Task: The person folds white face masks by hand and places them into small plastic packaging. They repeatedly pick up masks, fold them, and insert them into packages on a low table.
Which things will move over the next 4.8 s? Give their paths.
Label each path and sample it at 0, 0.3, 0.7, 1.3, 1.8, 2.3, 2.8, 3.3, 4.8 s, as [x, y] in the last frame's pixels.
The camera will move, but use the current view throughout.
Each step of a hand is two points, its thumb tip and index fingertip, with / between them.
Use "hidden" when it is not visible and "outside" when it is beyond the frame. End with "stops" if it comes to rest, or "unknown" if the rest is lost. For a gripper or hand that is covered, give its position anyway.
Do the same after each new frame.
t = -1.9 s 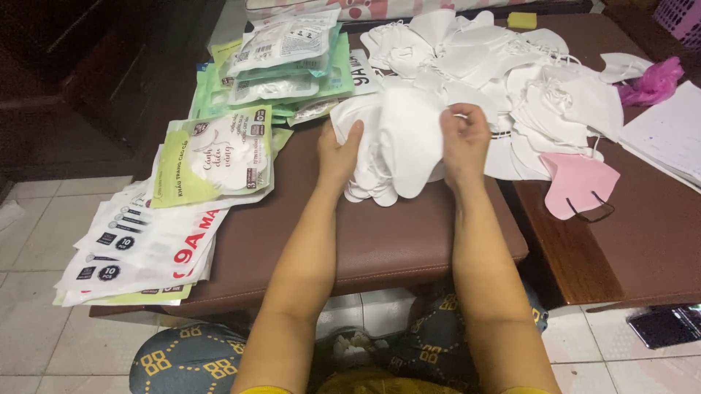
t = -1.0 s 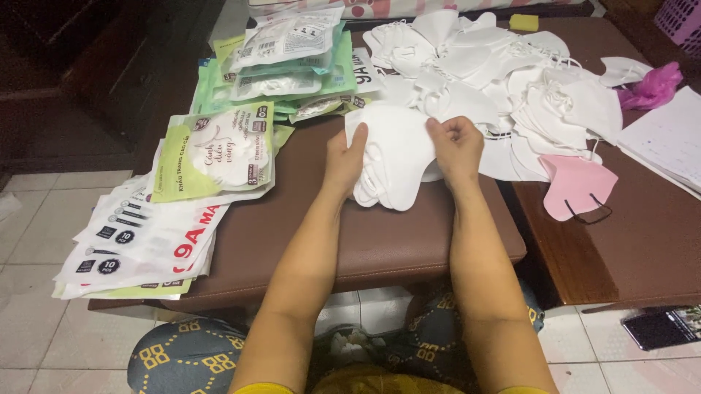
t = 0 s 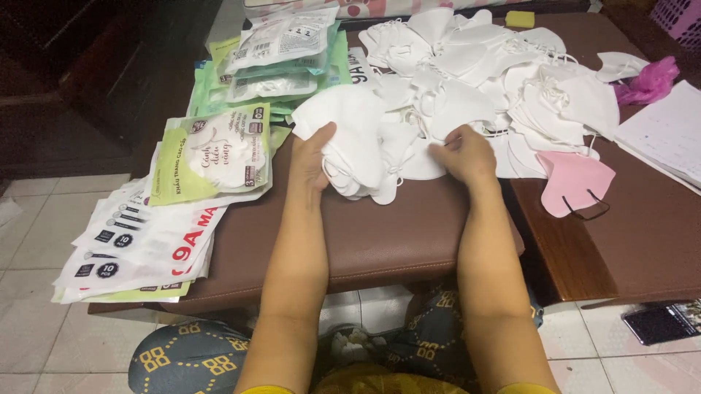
stack of white face masks: [341, 137] [340, 137] [349, 138] [371, 147] [332, 130] [345, 141] [353, 144] [363, 152] [335, 143]
white face mask: [459, 107] [460, 107] [440, 106] [381, 127] hidden hidden hidden hidden hidden
white face mask: hidden hidden hidden hidden [388, 135] [395, 134] [400, 121] [384, 132] hidden
left hand: [340, 125]/[329, 112] [338, 124]/[327, 113] [347, 123]/[331, 117] [361, 119]/[362, 119] [329, 116]/[302, 106] [327, 136]/[340, 128] [331, 138]/[343, 127] [340, 121]/[348, 129] [315, 135]/[320, 121]
right hand: [432, 148]/[448, 143] [438, 148]/[442, 131] [448, 124]/[454, 107] [417, 127]/[417, 133] [398, 138]/[415, 119] [402, 142]/[426, 111] [433, 124]/[456, 108] [422, 124]/[427, 121] [453, 116]/[458, 114]

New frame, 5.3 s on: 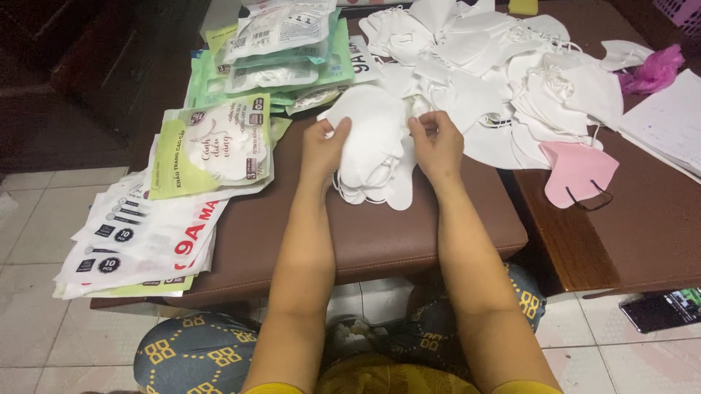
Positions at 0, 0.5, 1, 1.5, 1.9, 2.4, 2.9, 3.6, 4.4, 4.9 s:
stack of white face masks: [361, 148] [352, 136] [374, 154] [326, 111] [332, 118] [364, 139] [333, 117] [335, 121] [365, 144] [346, 123]
white face mask: [401, 175] [421, 131] [388, 142] hidden hidden hidden hidden hidden hidden hidden
white face mask: hidden hidden hidden [383, 130] [394, 107] [366, 125] hidden hidden hidden hidden
white face mask: hidden hidden hidden hidden hidden hidden [378, 153] [385, 140] [370, 129] hidden
left hand: [345, 121]/[344, 127] [333, 117]/[330, 122] [380, 122]/[372, 130] [303, 104]/[301, 107] [313, 104]/[308, 107] [357, 115]/[349, 120] [311, 104]/[304, 107] [316, 105]/[309, 107] [366, 123]/[355, 122] [332, 107]/[321, 104]
right hand: [413, 120]/[421, 121] [462, 110]/[462, 107] [425, 116]/[424, 113] [381, 148]/[401, 124] [409, 117]/[422, 107] [391, 127]/[402, 114] [389, 148]/[395, 135] [401, 142]/[409, 125] [401, 122]/[405, 111] [393, 149]/[398, 141]

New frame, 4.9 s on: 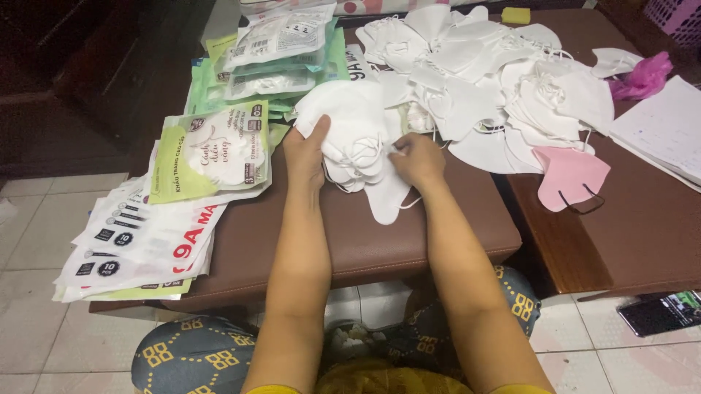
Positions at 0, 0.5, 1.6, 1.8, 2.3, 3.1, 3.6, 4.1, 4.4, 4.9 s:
stack of white face masks: [346, 129] [360, 141] [361, 137] [360, 140] [361, 142] [369, 145] [362, 134] [351, 117] [320, 81] [361, 117]
white face mask: [387, 186] [388, 142] hidden hidden hidden hidden hidden hidden hidden hidden
white face mask: hidden hidden [426, 109] [414, 117] [408, 106] [374, 130] hidden hidden hidden hidden
white face mask: hidden hidden hidden hidden hidden hidden [433, 117] [388, 107] [407, 104] [371, 106]
left hand: [333, 114]/[322, 111] [354, 125]/[338, 118] [345, 136]/[349, 121] [351, 123]/[349, 120] [350, 122]/[352, 126] [370, 130]/[364, 130] [356, 120]/[355, 119] [363, 123]/[342, 107] [364, 126]/[329, 95] [342, 111]/[360, 104]
right hand: [393, 155]/[398, 146] [421, 114]/[431, 107] [463, 118]/[463, 108] [444, 114]/[431, 119] [424, 126]/[424, 116] [392, 143]/[402, 127] [430, 120]/[439, 123] [404, 131]/[410, 130] [420, 126]/[426, 125] [376, 146]/[373, 133]

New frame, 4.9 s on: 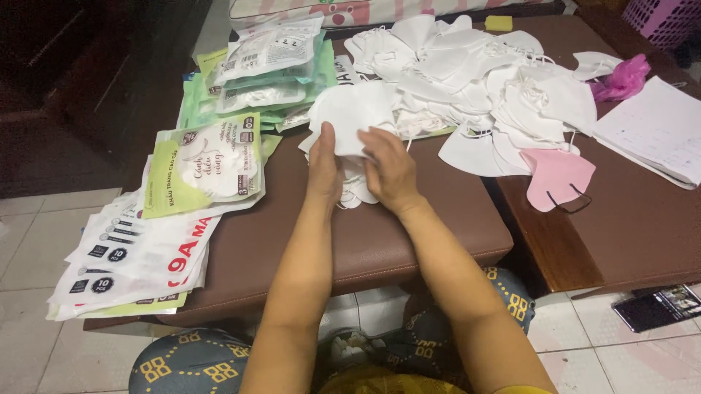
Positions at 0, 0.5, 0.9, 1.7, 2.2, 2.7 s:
stack of white face masks: [348, 126] [314, 123] [325, 132] [319, 132] [298, 128] [300, 125]
white face mask: hidden [374, 142] [374, 143] [402, 114] [317, 134] hidden
left hand: [329, 121]/[347, 113] [304, 123]/[294, 120] [310, 129]/[275, 96] [313, 128]/[311, 123] [286, 130]/[269, 110] [288, 135]/[292, 119]
right hand: [364, 154]/[360, 142] [367, 159]/[389, 131] [377, 159]/[379, 152] [426, 116]/[423, 118] [364, 135]/[372, 123] [404, 147]/[403, 139]

